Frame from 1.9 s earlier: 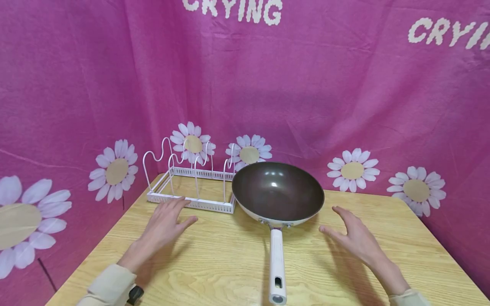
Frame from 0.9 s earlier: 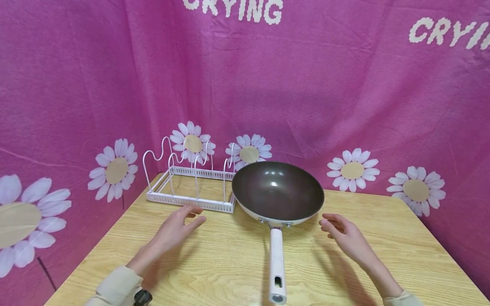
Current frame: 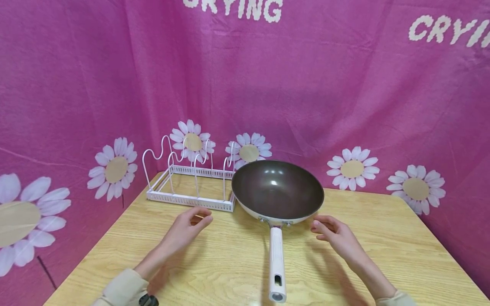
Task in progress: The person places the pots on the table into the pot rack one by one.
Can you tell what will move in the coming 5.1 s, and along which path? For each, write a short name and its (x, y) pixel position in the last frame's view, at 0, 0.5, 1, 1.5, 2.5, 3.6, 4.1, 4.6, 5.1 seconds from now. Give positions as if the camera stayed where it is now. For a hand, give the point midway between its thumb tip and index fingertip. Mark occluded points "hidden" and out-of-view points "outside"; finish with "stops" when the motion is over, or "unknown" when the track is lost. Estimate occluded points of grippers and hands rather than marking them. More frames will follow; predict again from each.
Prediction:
left hand: (217, 213) (227, 220) (238, 227) (250, 237) (264, 242) (272, 251) (279, 266) (283, 269) (283, 269)
right hand: (313, 216) (306, 219) (300, 221) (295, 223) (286, 227) (273, 234) (272, 240) (271, 240) (267, 241)

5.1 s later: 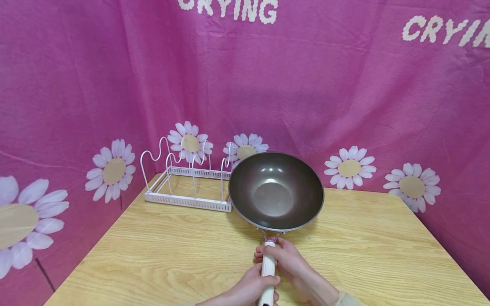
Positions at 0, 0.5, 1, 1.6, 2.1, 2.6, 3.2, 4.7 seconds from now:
white wok with dark interior and white handle: (276, 195) (275, 194) (276, 194) (275, 195) (276, 195) (277, 196) (277, 190) (278, 162)
left hand: (281, 268) (283, 272) (283, 276) (281, 278) (277, 282) (276, 282) (277, 277) (274, 268)
right hand: (265, 240) (263, 239) (261, 236) (257, 244) (256, 245) (256, 244) (257, 240) (256, 224)

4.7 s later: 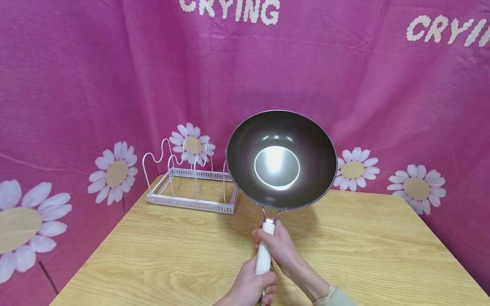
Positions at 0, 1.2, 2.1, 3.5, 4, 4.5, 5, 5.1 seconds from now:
white wok with dark interior and white handle: (280, 164) (270, 143) (267, 126) (232, 105) (217, 106) (210, 115) (201, 115) (200, 117)
left hand: (277, 271) (269, 257) (258, 240) (231, 226) (220, 224) (214, 229) (207, 230) (206, 230)
right hand: (259, 227) (251, 216) (245, 205) (215, 201) (203, 198) (197, 199) (190, 200) (189, 200)

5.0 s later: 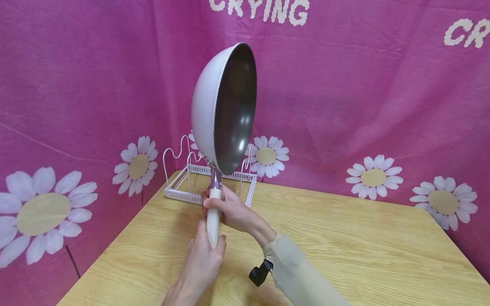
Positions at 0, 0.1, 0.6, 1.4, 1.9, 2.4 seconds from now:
white wok with dark interior and white handle: (224, 114) (224, 115) (225, 130) (229, 143) (231, 158) (231, 160)
left hand: (225, 229) (223, 229) (224, 234) (231, 241) (233, 246) (234, 245)
right hand: (210, 198) (209, 198) (210, 204) (218, 213) (221, 219) (222, 217)

